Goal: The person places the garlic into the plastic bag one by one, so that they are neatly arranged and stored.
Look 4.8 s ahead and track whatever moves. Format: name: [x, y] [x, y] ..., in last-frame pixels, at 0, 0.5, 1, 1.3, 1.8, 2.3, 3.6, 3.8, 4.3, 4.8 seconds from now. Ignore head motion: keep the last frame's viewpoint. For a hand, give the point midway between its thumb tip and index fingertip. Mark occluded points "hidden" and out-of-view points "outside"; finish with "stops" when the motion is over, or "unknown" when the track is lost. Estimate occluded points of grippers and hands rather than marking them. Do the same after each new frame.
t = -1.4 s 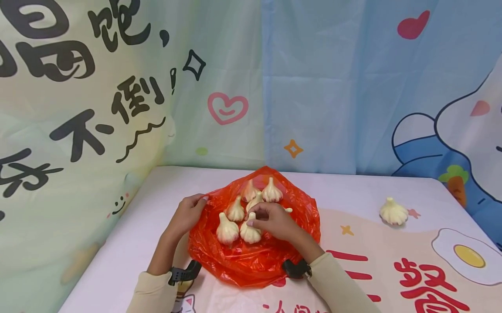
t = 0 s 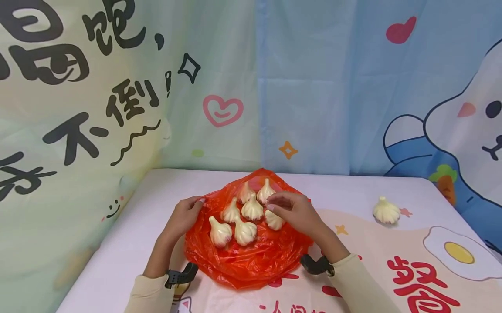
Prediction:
white garlic bulb: [386, 211] [386, 211] [386, 211] [386, 211] [386, 211] [386, 211] [379, 208] [374, 205] [361, 202] [342, 202]
right hand: [273, 203] [307, 201] [352, 205] [374, 203] [397, 197] [395, 198] [383, 201] [380, 197] [369, 194] [349, 193]

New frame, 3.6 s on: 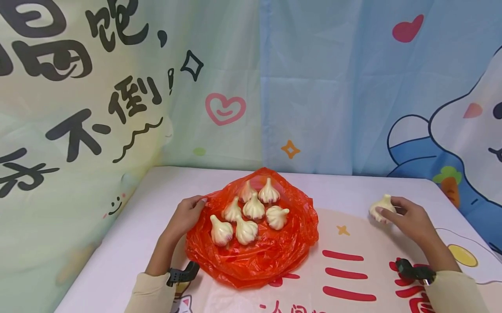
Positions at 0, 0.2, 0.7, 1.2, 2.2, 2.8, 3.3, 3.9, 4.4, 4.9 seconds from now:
white garlic bulb: [383, 209] [377, 206] [364, 202] [345, 203] [310, 208] [297, 211] [281, 215] [271, 227] [269, 230] hidden
right hand: [386, 202] [383, 198] [371, 194] [352, 194] [317, 197] [304, 201] [289, 205] [278, 215] [276, 219] unknown

